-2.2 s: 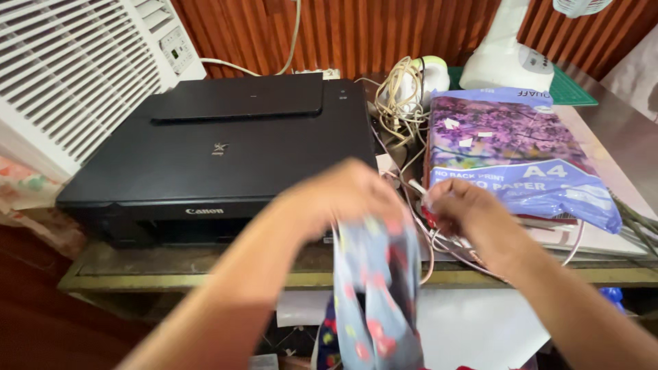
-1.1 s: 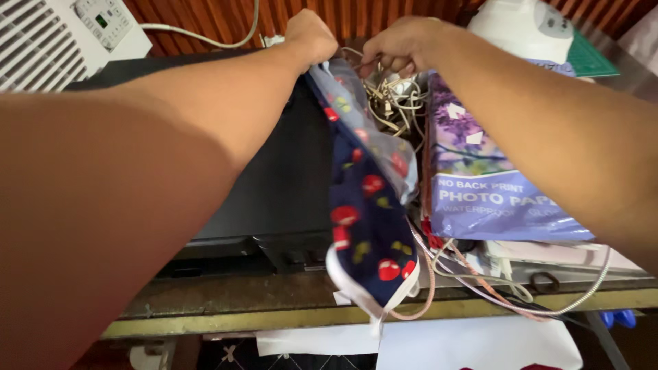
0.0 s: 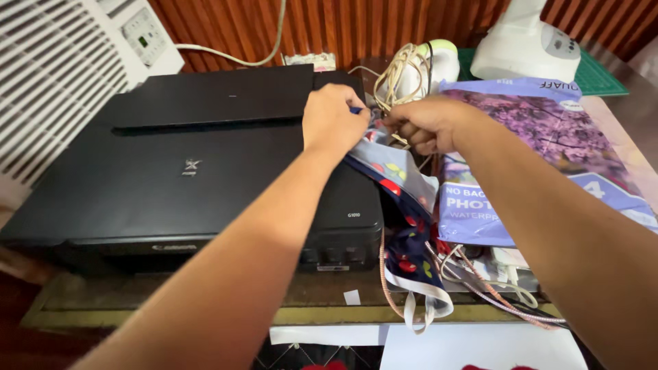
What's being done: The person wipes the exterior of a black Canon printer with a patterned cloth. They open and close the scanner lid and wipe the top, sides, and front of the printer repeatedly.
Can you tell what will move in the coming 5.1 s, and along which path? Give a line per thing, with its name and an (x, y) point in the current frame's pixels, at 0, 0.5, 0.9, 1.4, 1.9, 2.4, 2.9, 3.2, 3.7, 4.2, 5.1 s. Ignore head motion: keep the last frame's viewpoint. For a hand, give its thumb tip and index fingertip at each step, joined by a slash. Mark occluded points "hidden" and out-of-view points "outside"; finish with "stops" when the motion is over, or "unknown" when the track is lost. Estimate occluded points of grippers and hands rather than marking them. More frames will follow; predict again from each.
blue cherry-print cloth: (406, 206) (406, 208) (406, 199) (406, 192) (408, 192) (410, 209) (403, 229) (402, 219) stops
left hand: (365, 110)/(360, 108) (359, 114)/(351, 115) (357, 110)/(342, 103) (349, 117)/(341, 108) (349, 117)/(342, 108) (347, 104)/(350, 116) (385, 155)/(351, 166) (376, 157)/(353, 163) (372, 149)/(338, 164) (366, 154)/(341, 174) (378, 164)/(341, 180)
right hand: (388, 121)/(390, 129) (389, 105)/(388, 108) (388, 94)/(386, 99) (381, 80)/(382, 82) (379, 76)/(381, 80) (392, 123)/(392, 127) (392, 163)/(395, 169) (395, 141)/(393, 142) (400, 140)/(404, 142) (394, 142)/(395, 150) (389, 137)/(391, 149)

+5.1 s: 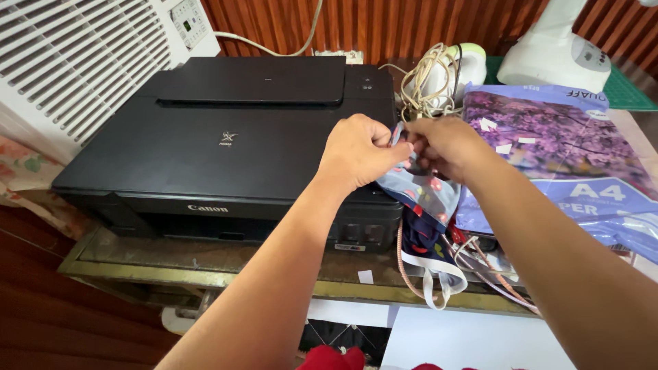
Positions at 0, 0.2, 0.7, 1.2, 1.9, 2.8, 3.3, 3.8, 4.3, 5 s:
blue cherry-print cloth: (424, 206) (421, 206) (424, 192) (405, 215) (407, 224) (414, 220) (413, 221) (410, 220) (427, 210) (415, 209)
left hand: (403, 149)/(367, 162) (406, 147)/(369, 161) (401, 144)/(374, 154) (381, 107)/(371, 137) (407, 166)/(390, 141) (400, 142)/(382, 141) (400, 151)/(383, 145) (392, 147)/(381, 146) (387, 139)/(382, 139) (394, 141)/(410, 132)
right hand: (412, 128)/(413, 140) (410, 126)/(408, 140) (404, 95)/(402, 105) (419, 177)/(421, 195) (431, 166)/(418, 178) (420, 154)/(412, 148) (425, 163)/(410, 160) (414, 153)/(406, 151) (404, 104)/(399, 101) (417, 144)/(420, 157)

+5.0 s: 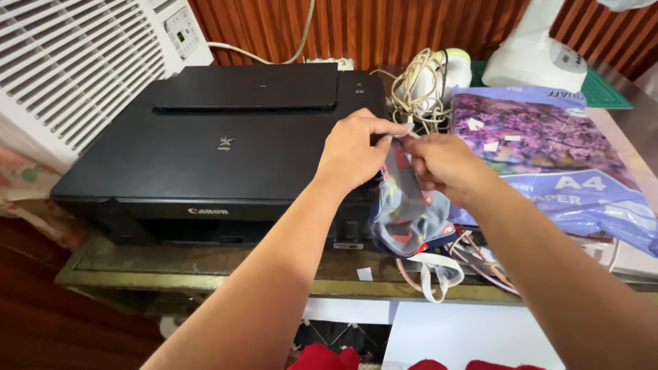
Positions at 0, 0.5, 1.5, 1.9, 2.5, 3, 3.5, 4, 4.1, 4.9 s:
blue cherry-print cloth: (409, 206) (423, 199) (422, 189) (405, 180) (413, 187) (420, 171) (422, 183) (419, 193) stops
small thin white stick: (411, 134) hidden hidden hidden hidden hidden hidden (417, 220) (431, 240) hidden
left hand: (388, 140)/(403, 131) (392, 141)/(390, 138) (408, 165)/(394, 160) (371, 131)/(366, 122) (363, 130)/(369, 126) (363, 132)/(369, 130) stops
right hand: (410, 144)/(413, 156) (403, 107)/(402, 109) (405, 132)/(407, 127) (412, 184)/(411, 179) (402, 145)/(403, 153) (389, 95)/(389, 101) (406, 145)/(401, 144) (420, 231)/(424, 242) (440, 240)/(441, 255) (428, 184)/(419, 188)

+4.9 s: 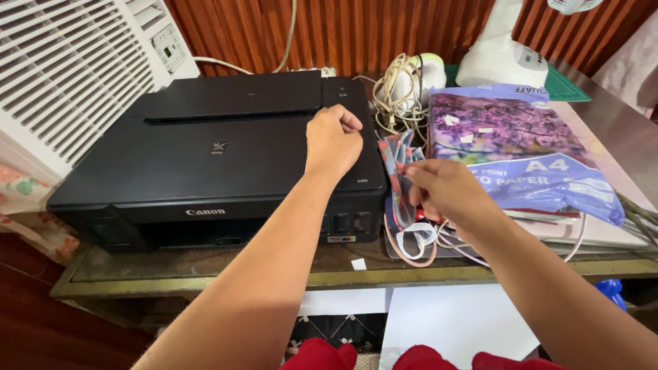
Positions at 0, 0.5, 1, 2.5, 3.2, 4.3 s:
blue cherry-print cloth: (403, 180) (393, 173) (393, 170) (396, 135) (412, 145) (307, 93)
left hand: (347, 131)/(354, 128) (346, 131)/(354, 127) (347, 130)/(354, 127) (266, 117)/(269, 112) (274, 116)/(277, 113) (111, 131)/(110, 122)
right hand: (410, 170)/(403, 176) (389, 164)/(379, 159) (396, 167)/(379, 137) (356, 116)/(328, 120) (438, 190)/(433, 180) (264, 16)/(271, 34)

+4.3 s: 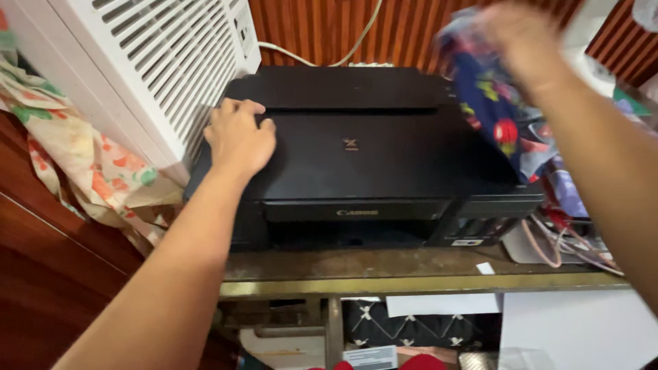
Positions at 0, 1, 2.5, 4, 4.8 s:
blue cherry-print cloth: (493, 98) (436, 85) (438, 86) (427, 97) (438, 99)
left hand: (266, 120)/(259, 110) (281, 129)/(267, 116) (281, 129)/(264, 114) unknown
right hand: (494, 14)/(472, 32) (370, 90)/(389, 70) (374, 91)/(386, 77) (371, 90)/(376, 76) (385, 93)/(393, 76)

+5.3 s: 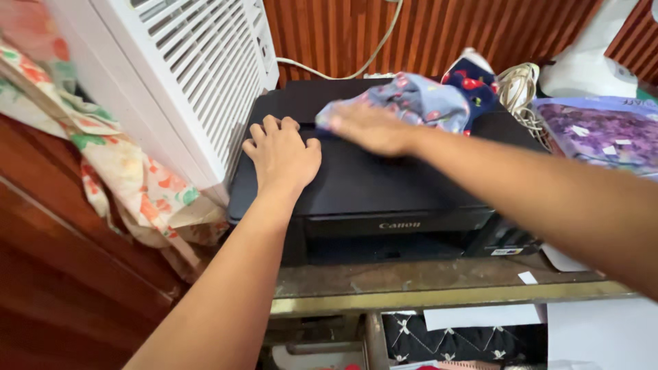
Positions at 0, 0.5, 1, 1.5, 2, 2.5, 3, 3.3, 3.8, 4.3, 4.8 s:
blue cherry-print cloth: (422, 101) (522, 131) (483, 122) (519, 112) (507, 101) (457, 65) (491, 103) (496, 105) (499, 114) (544, 197) (578, 206)
black printer paper-feed cover: (344, 97) (344, 97) (394, 63) (390, 43) (397, 51) stops
left hand: (311, 142)/(292, 128) (309, 141)/(300, 126) (313, 104)/(300, 58) (306, 88)/(297, 40) (287, 115)/(269, 95) (286, 125)/(265, 112) (287, 124)/(267, 110) (287, 123)/(266, 110) (286, 120)/(266, 106) (289, 151)/(261, 133) (333, 194)/(337, 201)
right hand: (341, 128)/(332, 118) (474, 133)/(482, 117) (366, 156)/(370, 126) (434, 120)/(441, 104) (429, 95)/(446, 86) (451, 61)/(451, 74) (420, 83)/(421, 89) (415, 80)/(414, 83) (436, 122)/(433, 112) (573, 207)/(560, 219) (462, 199)/(459, 209)

